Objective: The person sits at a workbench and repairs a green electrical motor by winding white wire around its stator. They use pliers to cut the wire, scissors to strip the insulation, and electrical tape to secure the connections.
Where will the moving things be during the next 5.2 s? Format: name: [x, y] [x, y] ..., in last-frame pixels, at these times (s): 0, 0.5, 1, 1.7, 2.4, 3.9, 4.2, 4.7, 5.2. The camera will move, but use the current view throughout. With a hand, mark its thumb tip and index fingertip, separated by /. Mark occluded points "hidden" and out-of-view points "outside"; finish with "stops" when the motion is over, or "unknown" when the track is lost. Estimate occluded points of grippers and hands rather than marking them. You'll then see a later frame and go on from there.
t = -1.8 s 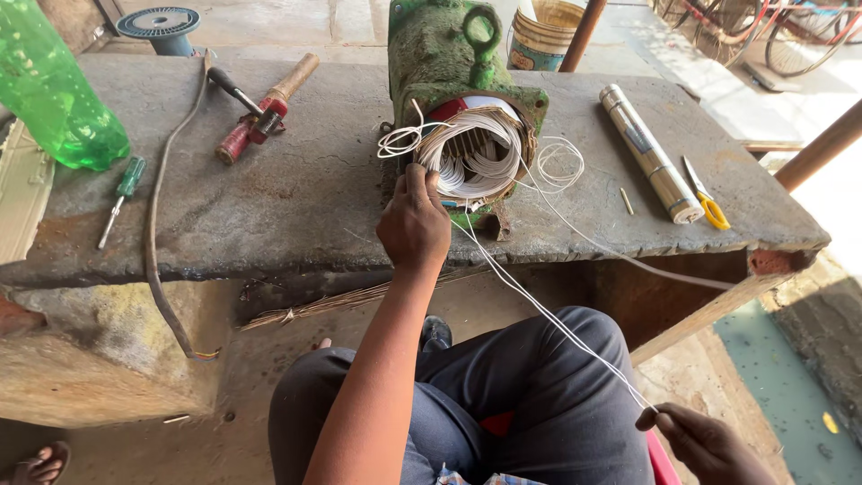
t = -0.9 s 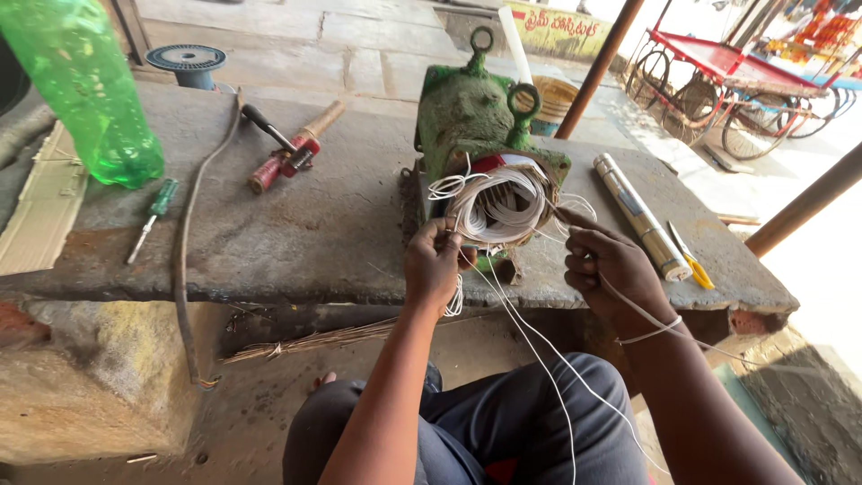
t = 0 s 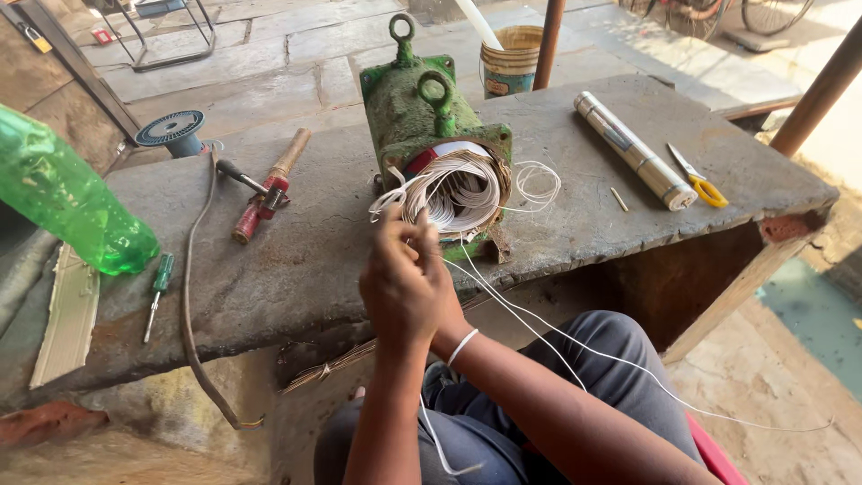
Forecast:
long white wire leads: [545, 330] [554, 337] [537, 326] [568, 280] [573, 273] [530, 313] [551, 287] [503, 225] [503, 237]
left hand: [429, 225]/[395, 204] [418, 202]/[409, 198] [415, 207]/[418, 186] [439, 236]/[413, 198] [474, 281]/[478, 271] [446, 239]/[421, 219] [462, 240]/[425, 208] [473, 223]/[425, 195] [447, 226]/[426, 190]
right hand: [403, 254]/[421, 209] [448, 302]/[433, 254] [495, 280]/[471, 255] [470, 241]/[481, 250] [476, 239]/[488, 253] [490, 237]/[518, 248] [509, 241]/[500, 240] [522, 248]/[505, 226] [511, 233]/[508, 242]

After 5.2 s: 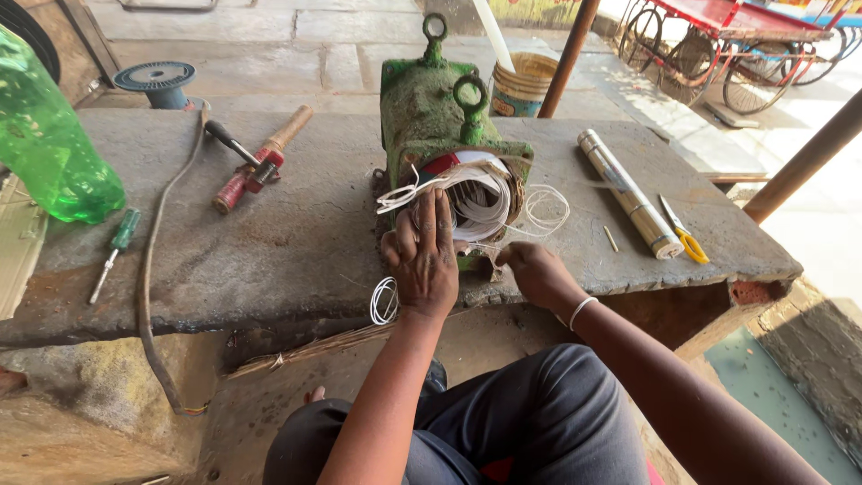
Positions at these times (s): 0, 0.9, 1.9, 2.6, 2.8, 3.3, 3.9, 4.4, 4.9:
long white wire leads: [496, 253] [531, 269] [531, 269] [489, 258] [487, 259] [507, 310] [517, 263] [519, 257] [592, 275]
left hand: [447, 232]/[435, 192] [450, 229]/[446, 184] [455, 226]/[447, 178] [456, 227]/[448, 179] [456, 225]/[448, 177] [460, 219]/[450, 179] [436, 230]/[457, 190] [441, 231]/[477, 188] [445, 225]/[486, 191]
right hand: [506, 251]/[500, 259] [538, 184]/[524, 155] [523, 221]/[528, 204] [488, 264]/[514, 226] [503, 254]/[513, 225] [494, 241]/[488, 269] [474, 245]/[457, 276] [467, 247]/[451, 280] [543, 222]/[535, 219]

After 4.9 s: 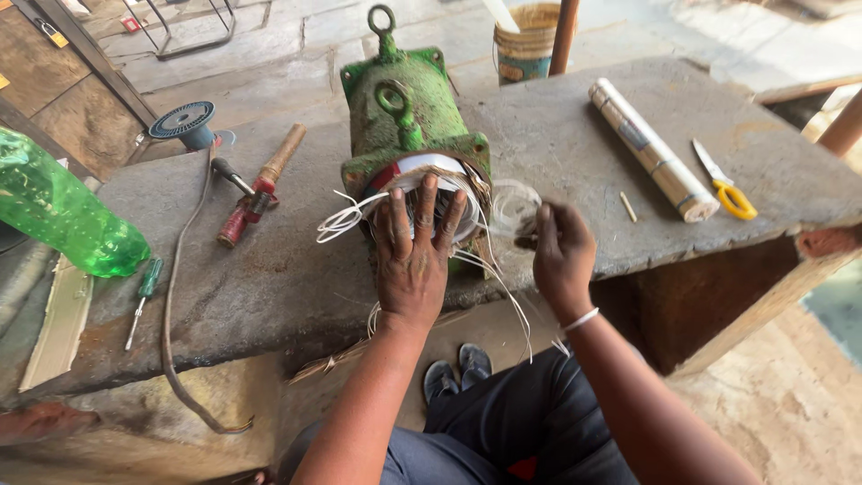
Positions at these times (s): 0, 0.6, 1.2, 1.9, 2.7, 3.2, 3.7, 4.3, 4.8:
long white wire leads: [501, 283] [501, 283] [501, 283] [501, 283] [502, 332] [479, 285] [484, 340] [483, 303] [494, 305]
loose white wire loop: [516, 207] [464, 207] hidden hidden hidden hidden hidden hidden hidden
left hand: [433, 231]/[460, 192] [436, 228]/[448, 188] [439, 230]/[464, 188] [452, 221]/[473, 179] [433, 227]/[478, 190] [438, 227]/[476, 188] [443, 227]/[480, 187] [431, 228]/[470, 193] [435, 232]/[470, 191]
right hand: [542, 208]/[534, 206] [465, 233]/[457, 242] [498, 241]/[477, 239] [482, 229]/[491, 238] [479, 232]/[472, 263] [478, 255]/[482, 232] [486, 241]/[469, 271] [468, 241]/[456, 248] [466, 242]/[452, 249]

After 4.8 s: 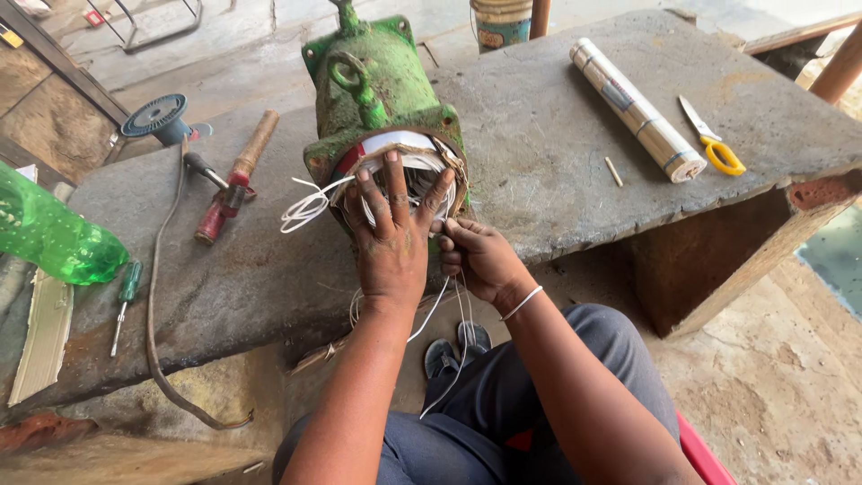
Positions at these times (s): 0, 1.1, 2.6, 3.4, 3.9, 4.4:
long white wire leads: [455, 286] [484, 284] [454, 243] [451, 235] hidden hidden
left hand: [416, 212]/[446, 167] [453, 199]/[472, 157] [478, 290]/[465, 274] [475, 283]/[471, 268] unknown
right hand: [448, 220]/[435, 228] [470, 207]/[472, 220] [481, 229]/[469, 235] [482, 226]/[472, 231] unknown

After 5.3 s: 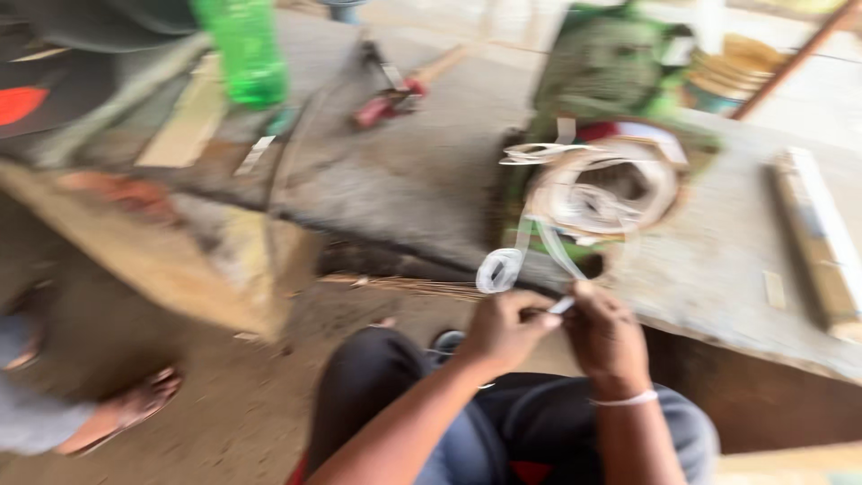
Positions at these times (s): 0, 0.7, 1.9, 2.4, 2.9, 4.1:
left hand: [555, 318]/[553, 308] [549, 312]/[546, 312] [560, 288]/[555, 288] [561, 291]/[555, 292] [555, 296]/[550, 294] [550, 312]/[548, 307]
right hand: [588, 292]/[577, 295] [551, 350]/[535, 345] unknown

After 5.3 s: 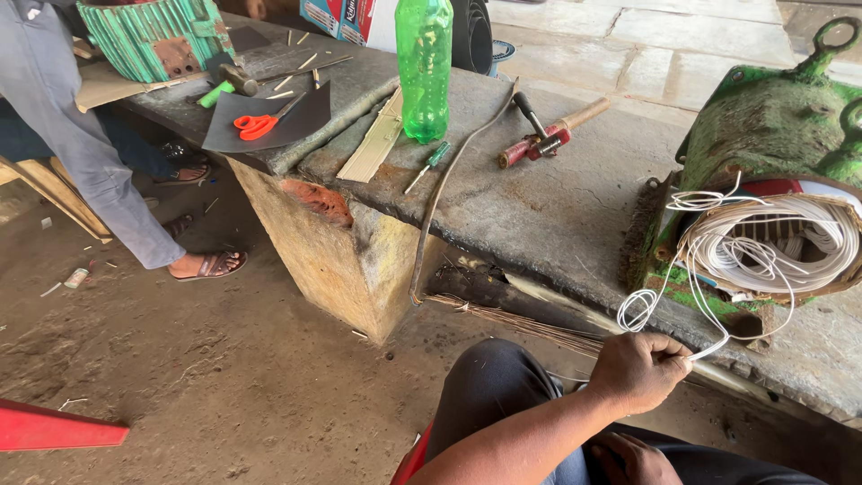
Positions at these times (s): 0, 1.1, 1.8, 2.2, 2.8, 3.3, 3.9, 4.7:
long white wire leads: [721, 339] [721, 344] [718, 342] [696, 285] [725, 331] [725, 336] [703, 339] [716, 339]
small tight white wire coil: [637, 310] [637, 310] [637, 310] [644, 307] [609, 184] [599, 241] stops
right hand: [586, 444]/[580, 423] [593, 455]/[586, 434] [607, 444]/[607, 438] [633, 315]/[657, 274] [618, 165]/[615, 172] [737, 425]/[680, 422] [711, 420]/[684, 409] [727, 424]/[692, 439]

